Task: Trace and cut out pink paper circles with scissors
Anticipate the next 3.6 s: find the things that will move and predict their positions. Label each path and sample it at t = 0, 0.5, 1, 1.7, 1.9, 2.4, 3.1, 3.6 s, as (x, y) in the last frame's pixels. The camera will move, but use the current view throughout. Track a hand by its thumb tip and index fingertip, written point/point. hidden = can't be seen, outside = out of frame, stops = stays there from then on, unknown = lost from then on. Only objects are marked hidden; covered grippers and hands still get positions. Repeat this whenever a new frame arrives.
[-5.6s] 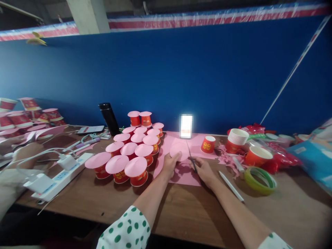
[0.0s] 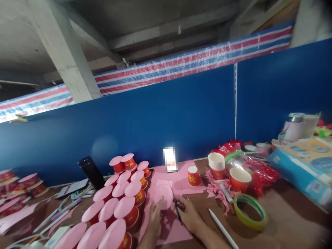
left hand: (162, 200)/(162, 200) (166, 200)/(168, 197) stops

